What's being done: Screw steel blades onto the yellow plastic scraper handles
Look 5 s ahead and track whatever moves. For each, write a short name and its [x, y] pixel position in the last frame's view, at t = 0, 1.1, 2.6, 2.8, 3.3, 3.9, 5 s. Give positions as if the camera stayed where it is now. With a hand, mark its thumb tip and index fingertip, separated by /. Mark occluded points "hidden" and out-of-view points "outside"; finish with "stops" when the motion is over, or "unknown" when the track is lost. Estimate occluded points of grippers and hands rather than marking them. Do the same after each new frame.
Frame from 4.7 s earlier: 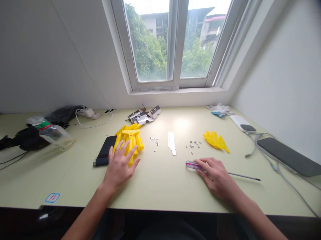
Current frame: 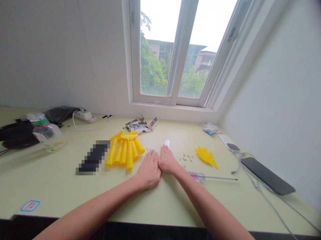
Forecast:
yellow plastic scraper handle: [129, 150] [129, 144] [153, 150] [156, 153] [161, 159] [153, 174] [148, 178]
steel scraper blade: hidden hidden [173, 139] [181, 134] [172, 141] [162, 150] [157, 154]
left hand: [159, 169]/[157, 156] [138, 156]/[133, 148] [154, 154]/[158, 150] [159, 153]/[161, 154] [164, 160]/[166, 162] [164, 153]/[164, 156] [160, 151]/[158, 158]
right hand: [158, 157]/[162, 149] [205, 183]/[198, 176] [172, 142]/[173, 144] [178, 138]/[177, 139] [177, 144]/[171, 143] [166, 153]/[163, 153] [208, 149]/[204, 142]

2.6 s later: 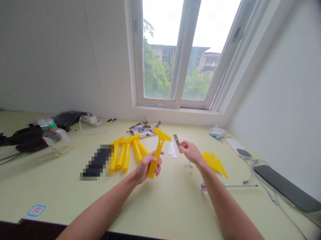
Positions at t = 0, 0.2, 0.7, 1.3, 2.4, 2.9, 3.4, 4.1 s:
yellow plastic scraper handle: [156, 154] [160, 158] [165, 164] [157, 180] [152, 184] [155, 182] [156, 183] [156, 187]
steel scraper blade: [178, 143] [186, 138] [177, 145] [166, 154] [161, 158] [165, 158] stops
yellow plastic clamp plate: hidden hidden hidden hidden [210, 149] [177, 146] [169, 153] [165, 161]
left hand: [158, 158]/[162, 155] [163, 158]/[165, 159] [168, 166]/[170, 167] [168, 158]/[168, 160] [164, 156]/[162, 162] [167, 159]/[165, 167] [166, 165]/[165, 161] [167, 159]/[167, 161]
right hand: [177, 146]/[178, 148] [183, 142]/[182, 143] [182, 149]/[176, 147] [171, 157]/[167, 157] [216, 153]/[211, 146] [179, 147]/[181, 146] [173, 156]/[170, 155] [168, 159]/[167, 160]

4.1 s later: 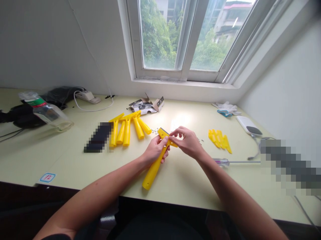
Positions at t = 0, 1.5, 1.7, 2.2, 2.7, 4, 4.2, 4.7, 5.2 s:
yellow plastic scraper handle: [157, 162] [145, 147] [145, 147] [152, 159] [152, 160] [152, 148] [150, 148] [155, 153] [156, 154]
steel scraper blade: [168, 134] [151, 120] [152, 121] [164, 130] [168, 134] [163, 123] [160, 121] [168, 126] [167, 127]
yellow plastic clamp plate: [167, 138] [151, 124] [152, 125] [162, 135] [166, 137] [162, 127] hidden hidden hidden
left hand: [170, 136]/[169, 138] [152, 124]/[152, 127] [153, 124]/[152, 127] [168, 134]/[165, 141] [170, 137]/[167, 143] [163, 138]/[164, 128] [163, 135]/[160, 128] [169, 140]/[166, 133] [171, 142]/[167, 135]
right hand: [170, 136]/[170, 137] [161, 130]/[161, 132] [162, 131]/[161, 133] [165, 132]/[164, 134] [162, 133]/[162, 128] [194, 141]/[190, 141] [192, 143]/[188, 144] [180, 136]/[180, 137] [175, 135]/[177, 137]

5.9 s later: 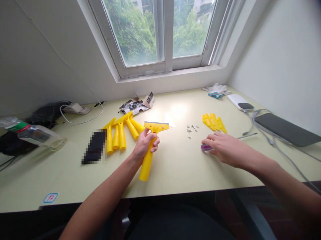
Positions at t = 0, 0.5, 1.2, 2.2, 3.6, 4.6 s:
steel scraper blade: [157, 123] [158, 124] [159, 126] [155, 125] [151, 123] [149, 122]
screwdriver with clear purple handle: [220, 143] [218, 132] [214, 109] [201, 110] [199, 117] [194, 112]

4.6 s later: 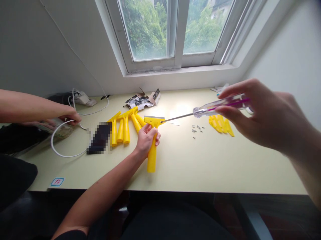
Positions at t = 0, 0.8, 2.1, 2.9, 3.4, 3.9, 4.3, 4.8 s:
yellow plastic scraper handle: [152, 146] [153, 146] [144, 140] [142, 135] [143, 134] [150, 143] [154, 147] [154, 148]
steel scraper blade: [154, 117] [156, 117] [141, 111] [140, 107] [139, 107] [154, 112] [159, 116] [161, 118]
yellow plastic clamp plate: hidden hidden hidden hidden hidden [153, 117] [158, 120] [160, 122]
screwdriver with clear purple handle: [207, 110] [208, 109] [229, 135] [190, 150] stops
left hand: [160, 129]/[156, 127] [160, 130]/[155, 128] [148, 122]/[144, 120] [142, 117]/[140, 110] [143, 117]/[137, 117] [160, 125]/[154, 119] [166, 130]/[162, 125] [168, 132]/[165, 126]
right hand: [217, 112]/[216, 93] [219, 112]/[219, 94] [246, 144]/[243, 131] [169, 128]/[165, 130] [154, 125]/[157, 123] [172, 115]/[174, 117] [169, 124]/[169, 126] [167, 126]/[166, 123]

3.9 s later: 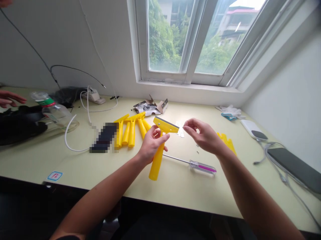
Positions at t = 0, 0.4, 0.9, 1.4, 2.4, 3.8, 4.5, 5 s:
yellow plastic scraper handle: [160, 151] [162, 156] [163, 156] [169, 141] [167, 141] [167, 156] [160, 148] [161, 148]
steel scraper blade: [167, 122] [171, 126] [173, 128] [176, 129] [177, 129] [182, 129] [173, 123] [173, 123]
yellow plastic clamp plate: [166, 126] [169, 130] [171, 132] [174, 132] [175, 133] hidden hidden hidden
screwdriver with clear purple handle: [195, 165] [195, 165] [195, 165] [195, 165] [195, 165] [195, 165] [199, 166] [235, 136]
left hand: [172, 135]/[165, 128] [177, 141]/[172, 135] [178, 143]/[175, 136] [171, 146]/[180, 136] [169, 143]/[177, 135] [177, 142]/[176, 135] [170, 133]/[166, 126] [170, 134]/[166, 127]
right hand: [184, 127]/[184, 129] [179, 135]/[178, 137] [177, 137]/[176, 134] [178, 136]/[176, 133] [212, 145]/[210, 147] [183, 135]/[182, 136] [216, 177]/[208, 169] [271, 131]/[264, 131]

